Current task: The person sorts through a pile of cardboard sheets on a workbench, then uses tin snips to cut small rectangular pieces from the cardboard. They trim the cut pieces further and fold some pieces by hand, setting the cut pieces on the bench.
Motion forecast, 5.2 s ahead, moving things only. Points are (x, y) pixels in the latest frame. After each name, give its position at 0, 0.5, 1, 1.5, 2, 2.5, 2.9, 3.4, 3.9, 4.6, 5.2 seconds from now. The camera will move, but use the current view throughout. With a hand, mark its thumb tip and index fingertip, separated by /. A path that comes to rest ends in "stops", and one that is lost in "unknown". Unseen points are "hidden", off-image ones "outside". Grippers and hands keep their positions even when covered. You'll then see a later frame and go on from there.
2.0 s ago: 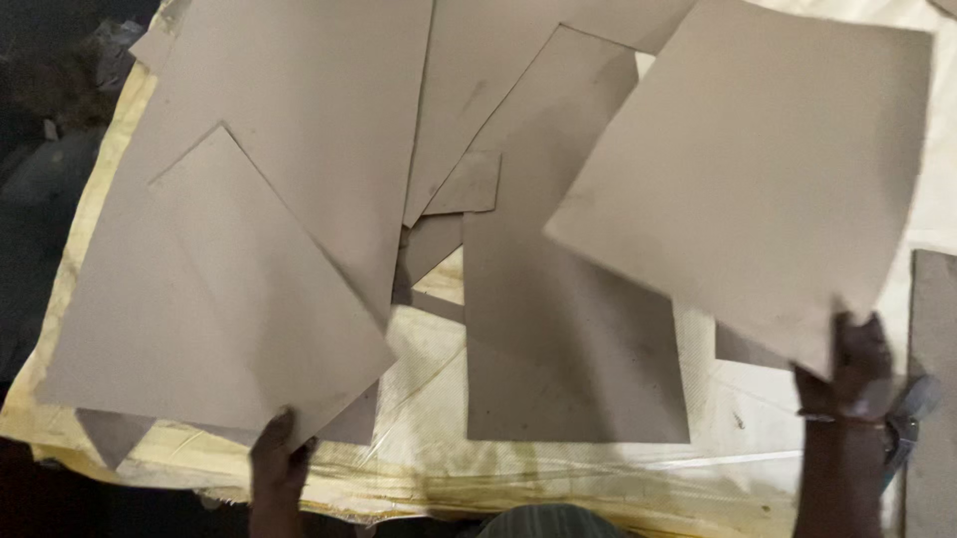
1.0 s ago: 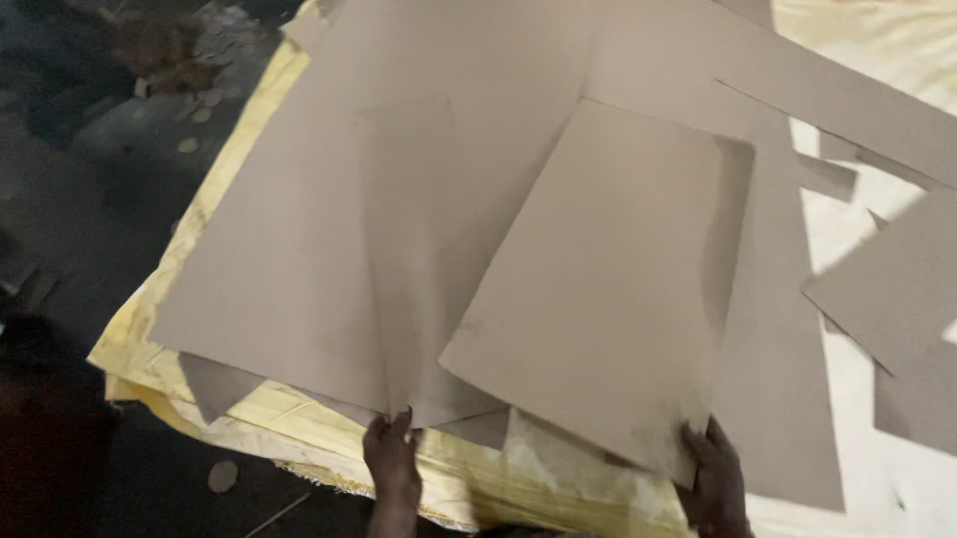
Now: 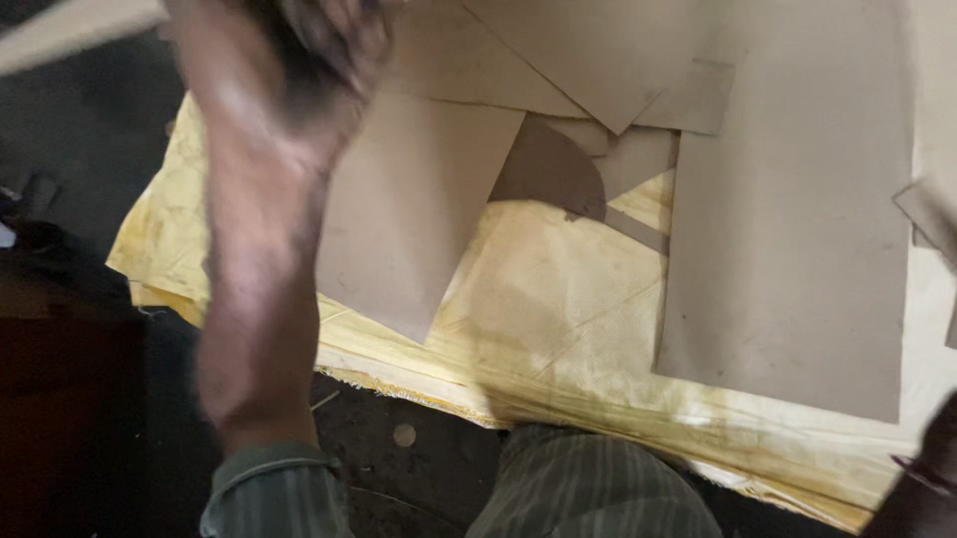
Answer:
medium cardboard sheet with stained corner: (689, 165) (703, 114) (499, 107) (507, 55) outside (497, 4) (477, 58) (510, 83) stops
narrow rectangular cardboard sheet: (484, 181) (515, 208) (514, 163) (512, 101) (509, 13) (503, 77) (426, 211) (479, 270) stops
large cardboard sheet: (75, 30) (327, 130) (227, 127) (34, 2) (196, 6) (225, 19) (315, 7) outside stops
plain rectangular cardboard sheet: (396, 209) (396, 209) (396, 209) (376, 197) (444, 219) (446, 261) (428, 318) stops
small smudged cardboard rectangle: (932, 217) (932, 217) (932, 217) (932, 217) (932, 217) (932, 217) (932, 217) (932, 217) outside (716, 199) (705, 300)
left hand: outside/(277, 5) (413, 175)/(443, 173) (365, 194)/(428, 166) outside (298, 0)/(328, 5) (312, 51)/(318, 52) (328, 170)/(336, 147) (483, 223)/(479, 211) (510, 274)/(494, 253) (675, 364)/(651, 323) (729, 308)/(699, 279)
right hand: (955, 363)/(943, 345) (827, 244)/(809, 238) (665, 172)/(621, 191) (428, 210)/(453, 217) (533, 210)/(516, 214) (517, 263)/(505, 270) (671, 157)/(697, 147) (865, 104)/outside (904, 206)/outside (872, 349)/(874, 317) (816, 434)/(821, 388)

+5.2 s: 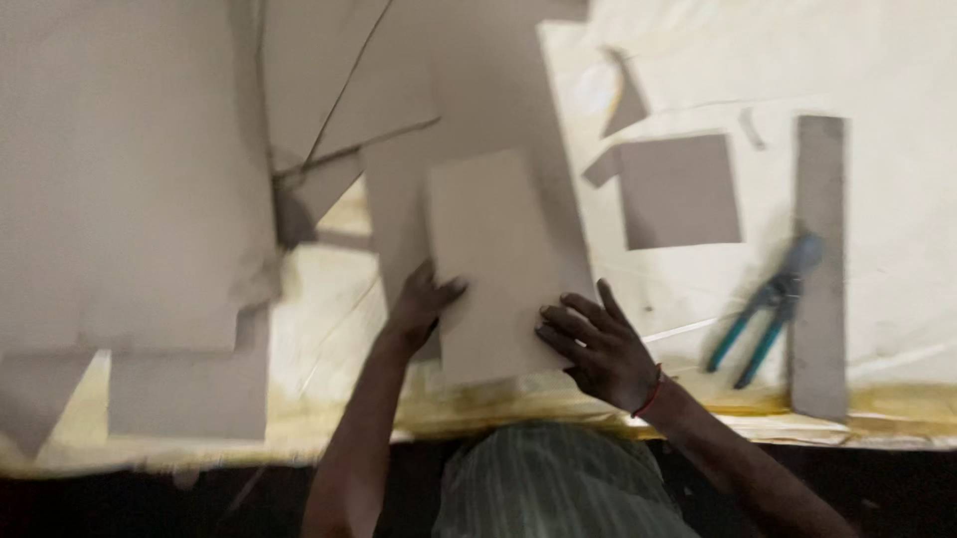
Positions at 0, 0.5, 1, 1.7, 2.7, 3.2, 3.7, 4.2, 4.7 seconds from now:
small smudged cardboard rectangle: (493, 266) (496, 252) (504, 234) (497, 231) (495, 232) (492, 231) (493, 231) (491, 227) (488, 225)
left hand: (468, 277)/(456, 255) (482, 368)/(481, 341) (485, 276)/(483, 242) (509, 281)/(505, 246) (512, 290)/(508, 249) (518, 306)/(508, 256) (522, 319)/(509, 265) (515, 302)/(507, 253) (508, 280)/(502, 236)
right hand: (555, 364)/(537, 325) (544, 365)/(530, 329) (543, 275)/(553, 259) (548, 320)/(571, 265) (545, 314)/(575, 270) (458, 322)/(470, 274) (458, 329)/(470, 279) (452, 314)/(462, 270) (499, 274)/(520, 230)

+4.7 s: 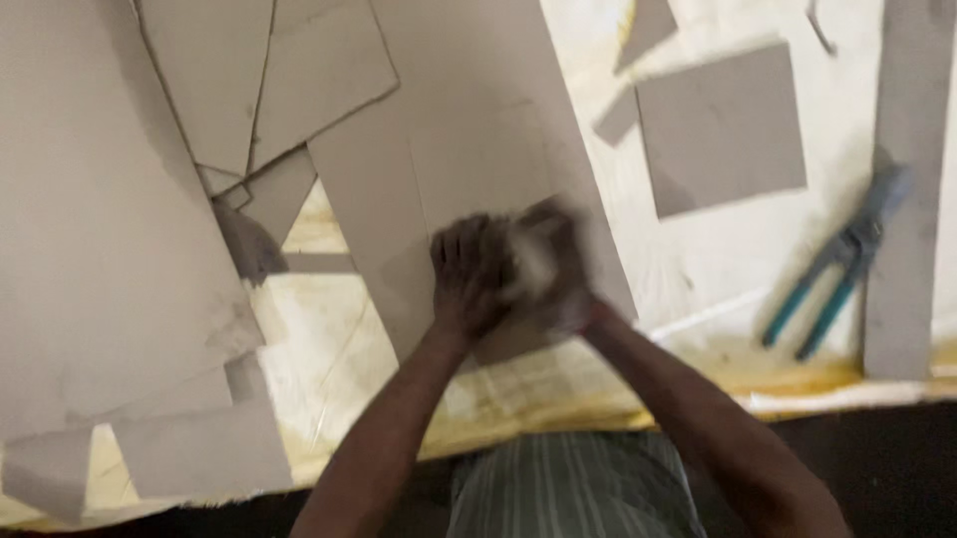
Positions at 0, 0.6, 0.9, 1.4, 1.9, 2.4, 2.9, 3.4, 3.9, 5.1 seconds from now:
small smudged cardboard rectangle: (483, 202) (498, 197) (500, 199) (510, 199) (509, 199) (506, 201) (501, 207) (481, 260) (489, 271) (527, 268)
tin snips with teal handles: (849, 248) (827, 269) (662, 361) (553, 350) (558, 353) (565, 340) (613, 338) (610, 325) (522, 329) (559, 349)
left hand: (517, 259)/(502, 211) (522, 277)/(542, 229) (503, 285)/(545, 233) (517, 264)/(555, 230) (512, 261)/(555, 231) (506, 245)/(545, 228) (517, 310)/(541, 234) (449, 301)/(370, 274) (464, 299)/(412, 266) (492, 303)/(490, 292)
right hand: (508, 273)/(524, 211) (759, 320)/(825, 284) (632, 425)/(653, 383) (546, 418)/(547, 406) (544, 406)/(556, 419) (556, 386)/(554, 394) (596, 375)/(596, 353) (612, 414)/(597, 390) (553, 392)/(562, 386) (558, 388)/(564, 387)

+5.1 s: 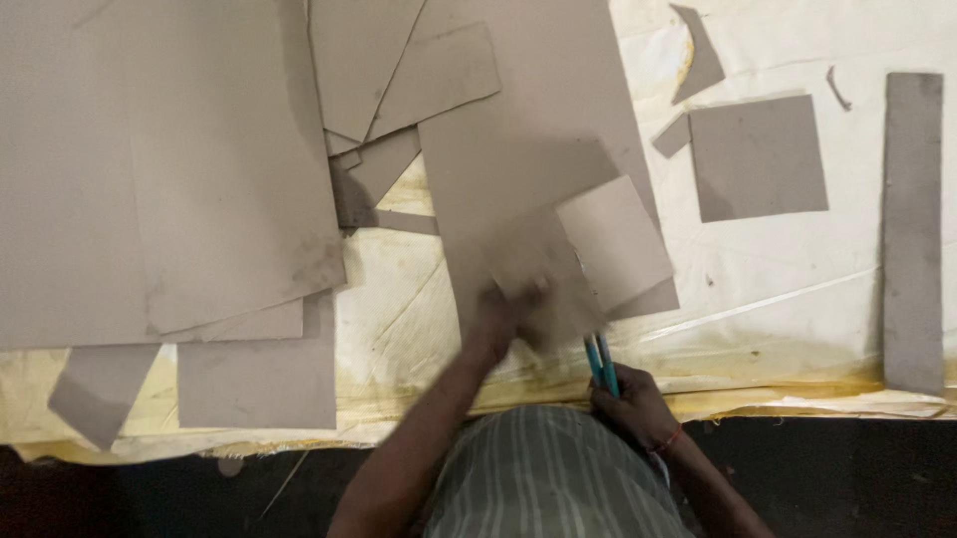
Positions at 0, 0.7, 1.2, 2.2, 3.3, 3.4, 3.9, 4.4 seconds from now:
small smudged cardboard rectangle: (576, 266) (486, 180) (492, 190) (527, 211) (552, 276) (547, 276) (515, 309) (479, 283)
tin snips with teal handles: (595, 347) (574, 324) (557, 326) (564, 322) (586, 318) (586, 310) (576, 295) (583, 267)
left hand: (541, 290)/(536, 288) (419, 232)/(417, 215) (431, 228)/(430, 214) (465, 242)/(463, 227) (505, 293)/(501, 279) (504, 295)/(504, 285) (511, 309)/(509, 299) (468, 290)/(485, 287)
right hand: (588, 389)/(593, 390) (601, 423)/(593, 415) (579, 429)/(574, 427) (567, 418)/(563, 411) (577, 396)/(569, 389) (582, 395)/(568, 364) (568, 377)/(556, 332) (554, 346)/(542, 334)

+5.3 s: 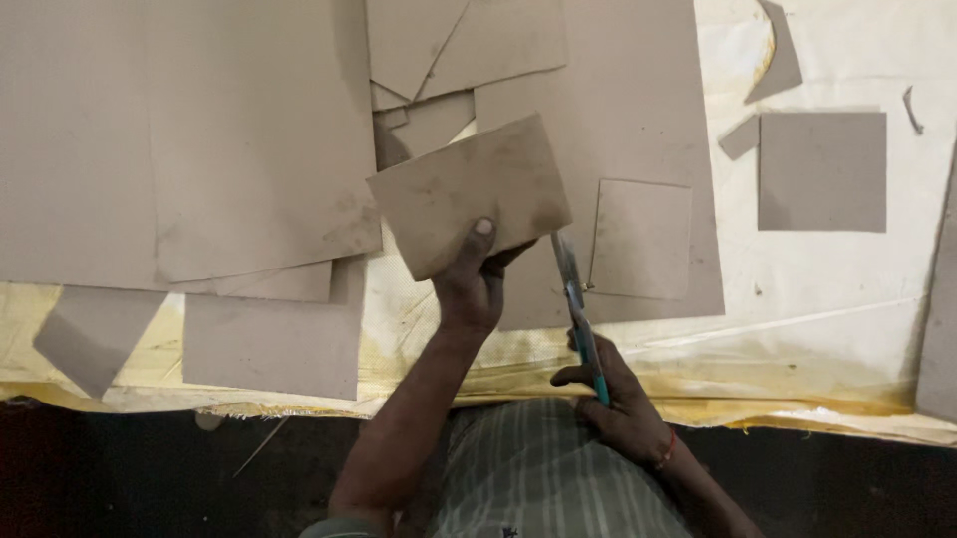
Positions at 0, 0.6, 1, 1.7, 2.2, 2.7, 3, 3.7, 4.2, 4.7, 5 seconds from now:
small smudged cardboard rectangle: (471, 197) (506, 205) (502, 203) (511, 209) (518, 213) (503, 218) (512, 238) (518, 261) (515, 271) (510, 289) (454, 280)
tin snips with teal handles: (576, 306) (573, 305) (568, 306) (571, 310) (572, 312) (562, 309) (566, 318) (571, 319) (571, 309) (571, 298) (566, 282)
left hand: (485, 231)/(466, 206) (517, 243)/(515, 223) (512, 244)/(508, 222) (524, 246)/(520, 233) (526, 253)/(521, 239) (507, 253)/(507, 255) (522, 271)/(525, 265) (527, 290)/(528, 288) (533, 294)/(538, 306) (533, 308)/(537, 312) (484, 298)/(492, 307)
right hand: (585, 405)/(571, 337) (573, 413)/(545, 360) (565, 414)/(540, 388) (571, 420)/(539, 391) (551, 399)/(548, 391) (549, 401)/(546, 394) (550, 403)/(543, 402) (551, 399)/(553, 395) (554, 392)/(553, 388) (550, 374)/(541, 358) (540, 361)/(535, 345)

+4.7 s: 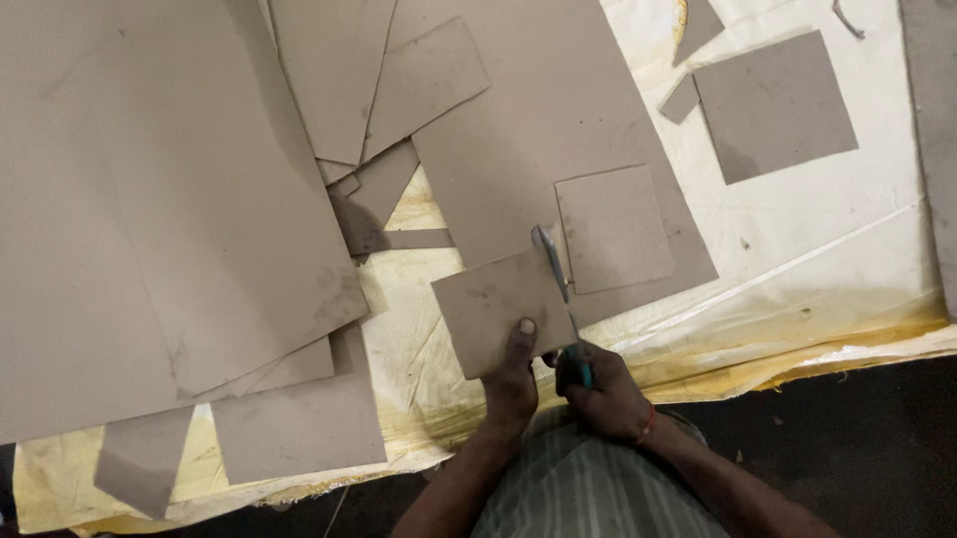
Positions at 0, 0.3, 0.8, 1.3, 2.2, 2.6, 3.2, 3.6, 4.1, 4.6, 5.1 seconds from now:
small smudged cardboard rectangle: (502, 312) (449, 317) (427, 302) (428, 245) (490, 269) (500, 276) (504, 280) (495, 273) (436, 233) (460, 236) (477, 240)
tin snips with teal handles: (567, 302) (557, 288) (548, 265) (610, 288) (531, 333) (525, 351) (524, 351) (528, 344) (582, 322) (553, 319) (557, 325)
small cardboard strip: (561, 257) (574, 246) (564, 238) (571, 247) (610, 267) stops
left hand: (528, 325)/(535, 326) (481, 327)/(493, 332) (452, 325)/(442, 311) (437, 265)/(429, 247) (480, 287)/(501, 305) (518, 315)/(506, 292) (489, 300)/(516, 295) (483, 296)/(504, 286) (447, 250)/(450, 254) (467, 274)/(466, 263) (483, 271)/(492, 283)
right hand: (568, 381)/(555, 368) (553, 372)/(546, 357) (551, 359)/(545, 320) (632, 401)/(617, 401) (569, 394)/(554, 377) (555, 361)/(553, 342) (535, 347)/(540, 345) (551, 374)/(555, 330) (583, 400)/(579, 388) (579, 415)/(552, 347) (575, 422)/(551, 361)

